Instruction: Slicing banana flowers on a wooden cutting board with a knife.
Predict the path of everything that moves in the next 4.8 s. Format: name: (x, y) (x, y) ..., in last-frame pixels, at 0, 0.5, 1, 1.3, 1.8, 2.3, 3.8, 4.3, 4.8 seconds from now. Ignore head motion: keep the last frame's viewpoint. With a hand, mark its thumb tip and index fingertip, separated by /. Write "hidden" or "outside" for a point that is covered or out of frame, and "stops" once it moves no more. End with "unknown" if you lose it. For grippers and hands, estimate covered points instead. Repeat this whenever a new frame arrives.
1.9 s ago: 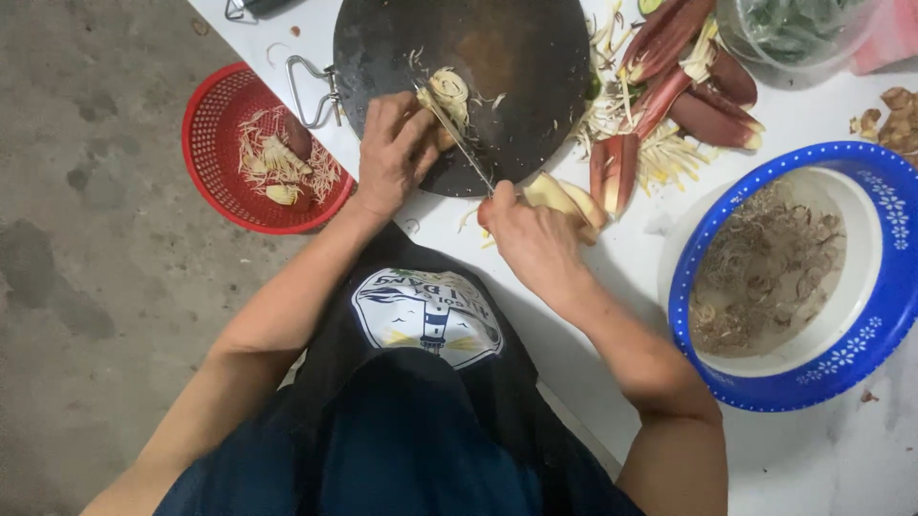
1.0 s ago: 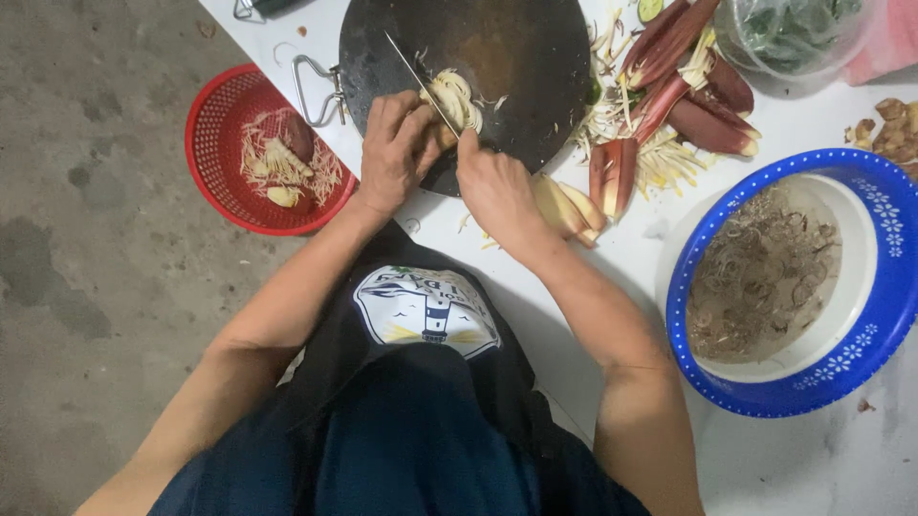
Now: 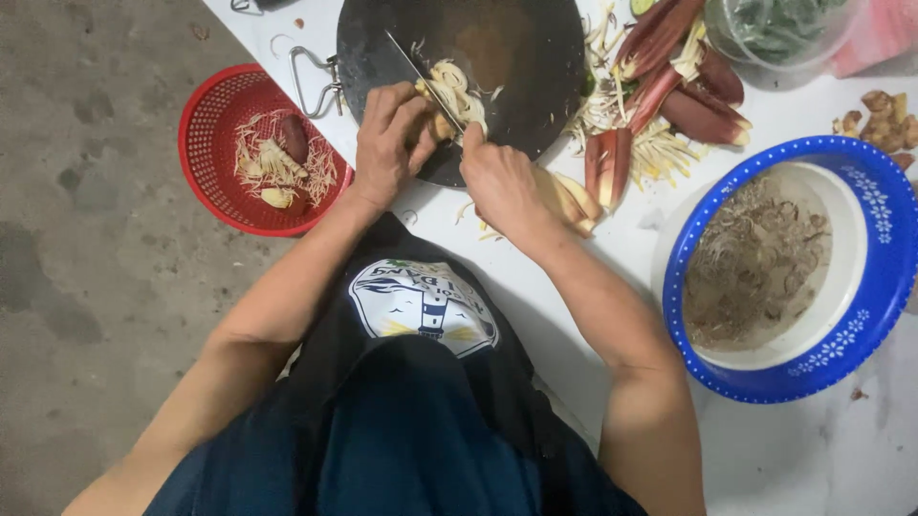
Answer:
steel kitchen knife: (433, 92) (450, 131) (440, 111) (440, 116) (449, 135) (449, 129) (431, 93) (433, 99) (448, 133)
right hand: (475, 164)/(479, 147) (482, 200)/(500, 194) (481, 186)/(492, 177) (479, 181)/(488, 176) (482, 197)/(498, 198) (487, 203)/(499, 197) (474, 167)/(483, 154) (470, 172)/(481, 160) (486, 198)/(499, 195)

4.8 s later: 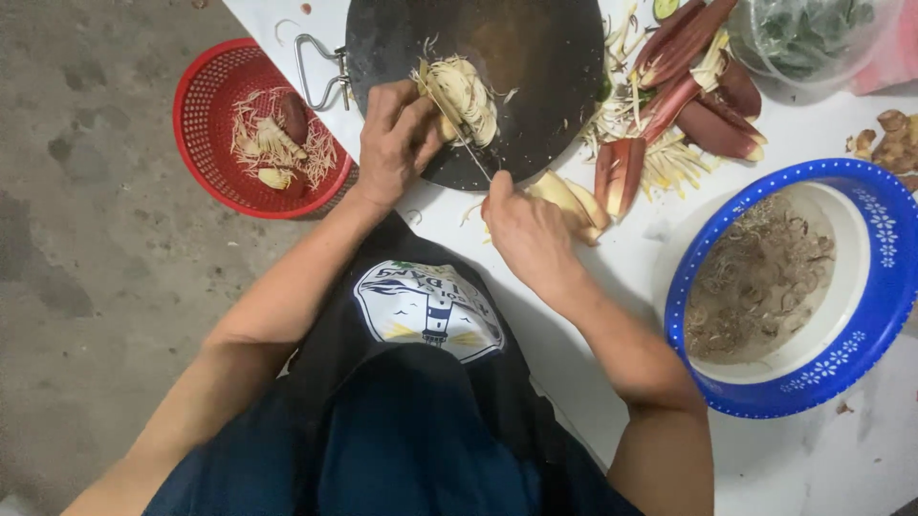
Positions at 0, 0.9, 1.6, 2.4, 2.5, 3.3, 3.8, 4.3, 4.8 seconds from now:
steel kitchen knife: (459, 132) (455, 109) (435, 92) (452, 111) (455, 128) (450, 128) (432, 102) (432, 84) (447, 129)
right hand: (494, 200)/(507, 198) (487, 177)/(499, 169) (470, 167)/(482, 149) (483, 184)/(498, 176) (485, 196)/(501, 188) (484, 199)/(495, 194) (475, 173)/(483, 163) (463, 158)/(475, 147) (482, 197)/(495, 193)

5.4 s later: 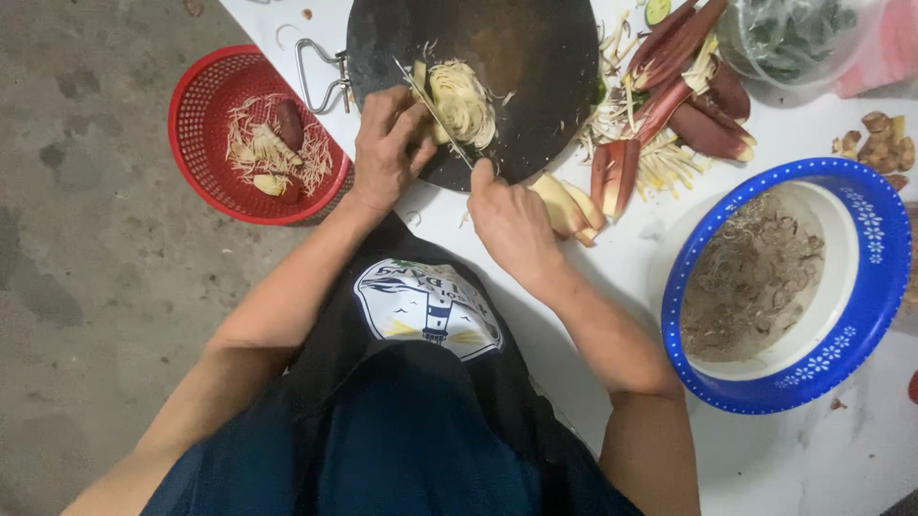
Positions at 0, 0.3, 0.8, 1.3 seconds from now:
steel kitchen knife: (440, 122) (422, 77) (432, 96) (445, 121)
right hand: (478, 194)/(489, 186) (460, 151)/(467, 132) (469, 165)/(475, 158) (478, 189)/(490, 182)

